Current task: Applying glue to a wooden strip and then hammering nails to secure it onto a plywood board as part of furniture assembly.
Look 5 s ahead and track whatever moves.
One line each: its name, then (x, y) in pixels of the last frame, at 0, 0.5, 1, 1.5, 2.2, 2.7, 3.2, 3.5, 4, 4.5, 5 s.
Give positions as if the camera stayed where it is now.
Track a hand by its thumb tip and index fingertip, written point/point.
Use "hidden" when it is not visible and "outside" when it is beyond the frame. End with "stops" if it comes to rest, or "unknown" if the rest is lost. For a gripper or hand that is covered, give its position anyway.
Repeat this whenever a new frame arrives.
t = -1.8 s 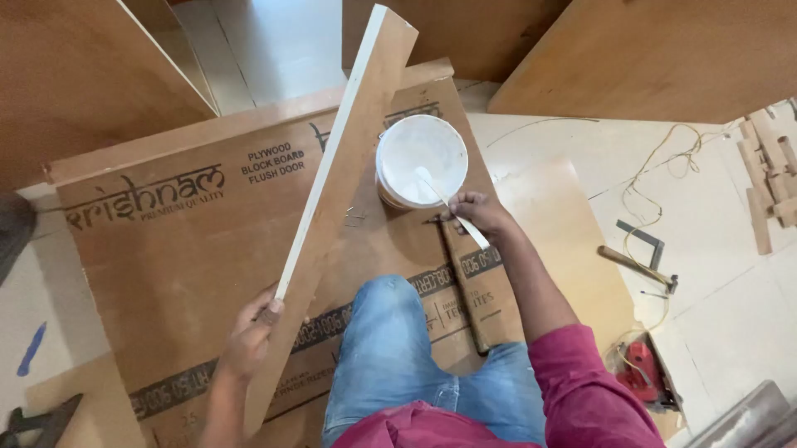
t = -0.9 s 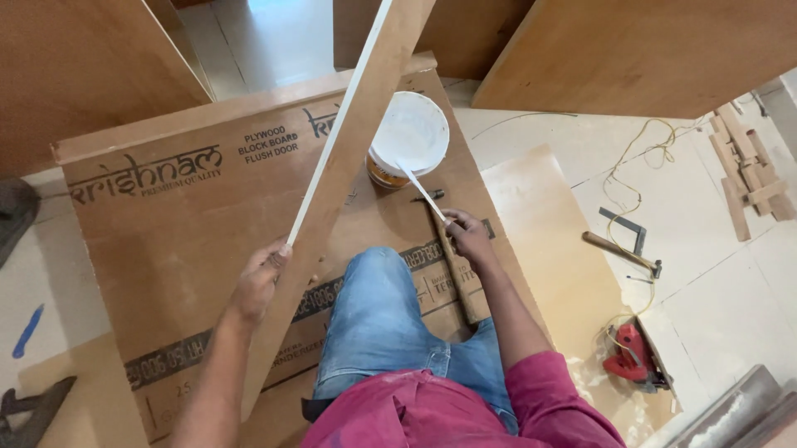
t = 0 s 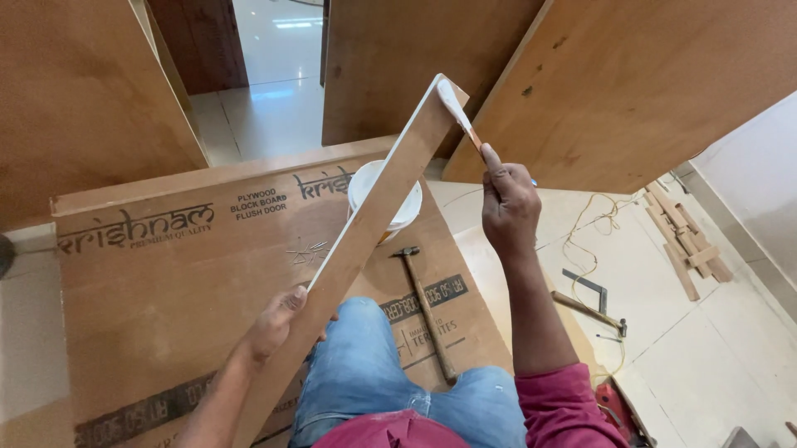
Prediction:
long wooden strip: (355, 246) (354, 245) (353, 240) (358, 235) (389, 229) (412, 222) (411, 223) (403, 221) (398, 219) (406, 218) (304, 240)
thin glue spreader stick: (479, 146) (453, 202) (415, 249) (387, 301) (388, 282) (429, 259) (475, 195) (440, 205) (468, 231) (423, 292) (420, 224)
left hand: (301, 287)/(326, 304) (301, 284)/(332, 291) (296, 281)/(331, 288) (282, 279)/(337, 287) (348, 243)/(374, 255) (322, 305)/(346, 330) (343, 279)/(366, 305) (349, 276)/(371, 300) (341, 274)/(371, 303) (344, 280)/(372, 305) (257, 311)/(296, 325)
right hand: (485, 174)/(485, 146) (461, 222)/(452, 196) (432, 267)/(417, 244) (407, 315)/(387, 298) (356, 300)/(354, 284) (401, 265)/(401, 260) (471, 228)/(484, 194) (438, 249)/(450, 206) (464, 258)/(478, 222) (425, 322)/(428, 279) (428, 229)/(411, 219)

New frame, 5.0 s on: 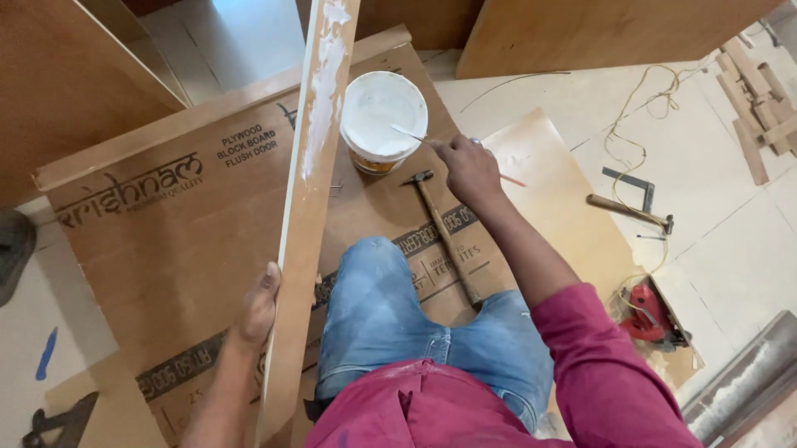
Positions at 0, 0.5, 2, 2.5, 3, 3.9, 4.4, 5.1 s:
long wooden strip: (310, 180) (312, 179) (348, 186) (336, 210) (335, 239) (426, 206) (416, 249) (400, 242)
thin glue spreader stick: (446, 151) (436, 143) (412, 185) (377, 311) (377, 307) (436, 269) (442, 268) (501, 219)
left hand: (269, 265)/(314, 274) (265, 281)/(307, 283) (296, 251)/(344, 268) (289, 240)/(337, 245) (303, 232)/(348, 241) (347, 259)/(381, 247) (258, 398)/(267, 365) (313, 311)/(273, 281)
right hand: (456, 157)/(435, 145) (409, 141)/(411, 145) (420, 206)/(409, 173) (390, 319)/(363, 309) (377, 314)/(374, 292) (410, 272)/(406, 263) (431, 245)/(432, 251) (504, 224)/(502, 212)

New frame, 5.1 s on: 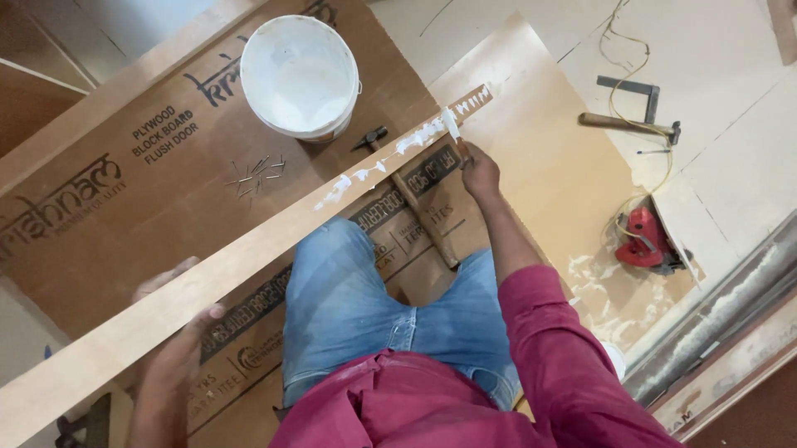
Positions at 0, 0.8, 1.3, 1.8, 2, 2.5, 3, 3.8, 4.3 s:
long wooden strip: (321, 207) (311, 205) (291, 221) (293, 233) (295, 234) (292, 235) (305, 236) stops
thin glue spreader stick: (462, 149) (395, 197) (382, 225) (382, 209) (406, 198) (380, 193) (416, 191) (341, 254) (411, 246)
left hand: (220, 304)/(174, 275) (223, 295)/(182, 263) (220, 298)/(179, 269) (240, 305)/(189, 283) (244, 306)/(192, 282) (255, 299)/(204, 278) (271, 294)/(225, 272) (290, 291)/(247, 267) (292, 279)/(254, 255)
right hand: (465, 156)/(463, 142) (409, 215)/(397, 198) (403, 248)/(386, 220) (397, 226)/(384, 204) (411, 204)/(400, 187) (392, 213)/(382, 184) (424, 205)/(416, 183) (361, 265)/(338, 233) (417, 253)/(402, 224)

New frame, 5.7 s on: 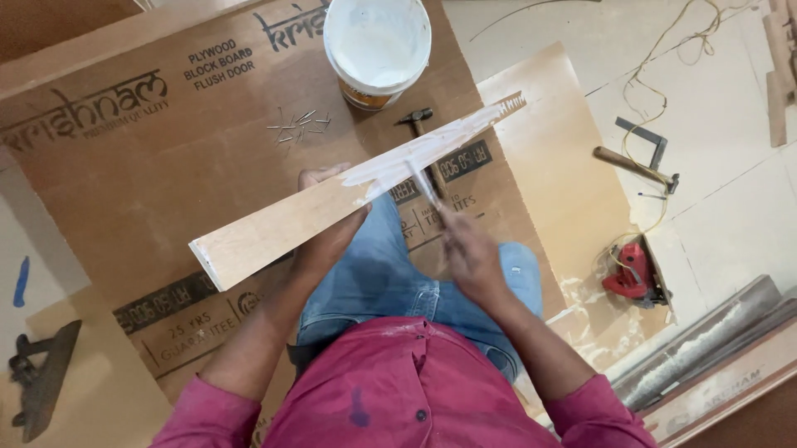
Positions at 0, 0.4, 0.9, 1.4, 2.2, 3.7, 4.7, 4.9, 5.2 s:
long wooden strip: (370, 180) (367, 188) (371, 197) (378, 190) (386, 181) (394, 176) (380, 187) (386, 195) (376, 201)
thin glue spreader stick: (443, 214) (451, 79) (442, 68) (443, 96) (353, 205) (391, 228) (461, 100) (426, 67) (426, 67)
left hand: (369, 202)/(340, 172) (350, 216)/(322, 190) (349, 231)/(322, 209) (356, 224)/(331, 198) (353, 215)/(326, 184) (368, 193)/(348, 170) (370, 203)/(348, 178) (374, 210)/(357, 186) (382, 208)/(378, 185)
right hand: (451, 237)/(438, 203) (443, 73)/(428, 64) (425, 68)/(423, 69) (446, 98)/(440, 101) (357, 222)/(341, 198) (399, 249)/(388, 221) (450, 100)/(448, 97) (442, 36)/(435, 12) (517, 146)/(474, 135)

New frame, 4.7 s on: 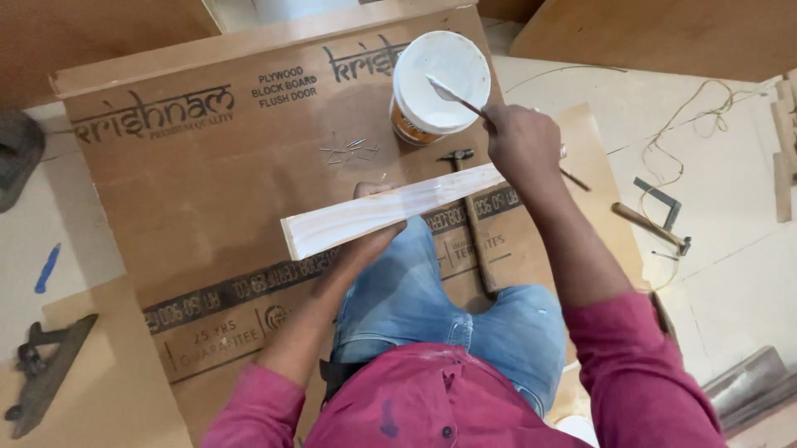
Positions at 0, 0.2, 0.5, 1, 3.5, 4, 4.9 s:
long wooden strip: (417, 199) (422, 208) (406, 215) (413, 224) (520, 262) (520, 266) (560, 264)
thin glue spreader stick: (496, 123) (466, 87) stops
left hand: (407, 214)/(388, 189) (411, 220)/(397, 196) (421, 217)/(420, 195) (503, 229)/(529, 232) unknown
right hand: (488, 122)/(486, 119) (484, 65)/(479, 44) (545, 169)/(504, 157) (538, 216)/(509, 189) (590, 394)/(594, 400) (579, 390)/(579, 394) (584, 384)/(592, 397)

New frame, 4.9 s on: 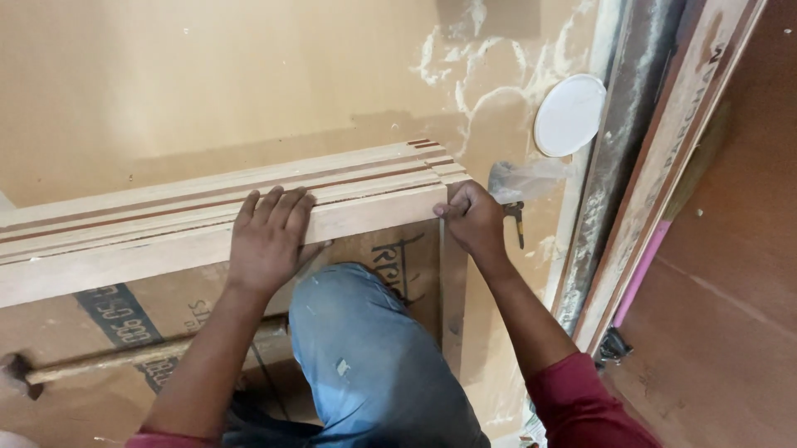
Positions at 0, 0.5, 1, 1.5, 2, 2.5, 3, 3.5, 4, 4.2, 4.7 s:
long wooden strip: (218, 245) (202, 246) (183, 245) (52, 226) (52, 226) (120, 225) (190, 232) (202, 220) (191, 226) (178, 231) (179, 217)
long wooden-handled hammer: (143, 352) (143, 352) (143, 352) (127, 327) (130, 367) (460, 286) (469, 281) (470, 269) (463, 279) (454, 276) (571, 210)
left hand: (327, 243)/(306, 194) (329, 241)/(299, 204) (317, 240)/(283, 208) (112, 286)/(46, 325) (137, 331)/(113, 313) (367, 236)/(357, 215) (374, 216)/(370, 205) (376, 212)/(371, 200) (375, 212)/(367, 200) (378, 216)/(374, 201) (387, 210)/(385, 193)
right hand: (435, 207)/(455, 209) (418, 209)/(449, 202) (333, 209)/(344, 151) (319, 213)/(328, 183) (196, 360)/(170, 326) (450, 306)/(457, 294) (464, 293)/(467, 293) (464, 290)/(475, 282) (453, 294)/(465, 290) (447, 290)/(460, 287) (541, 207)/(529, 174)

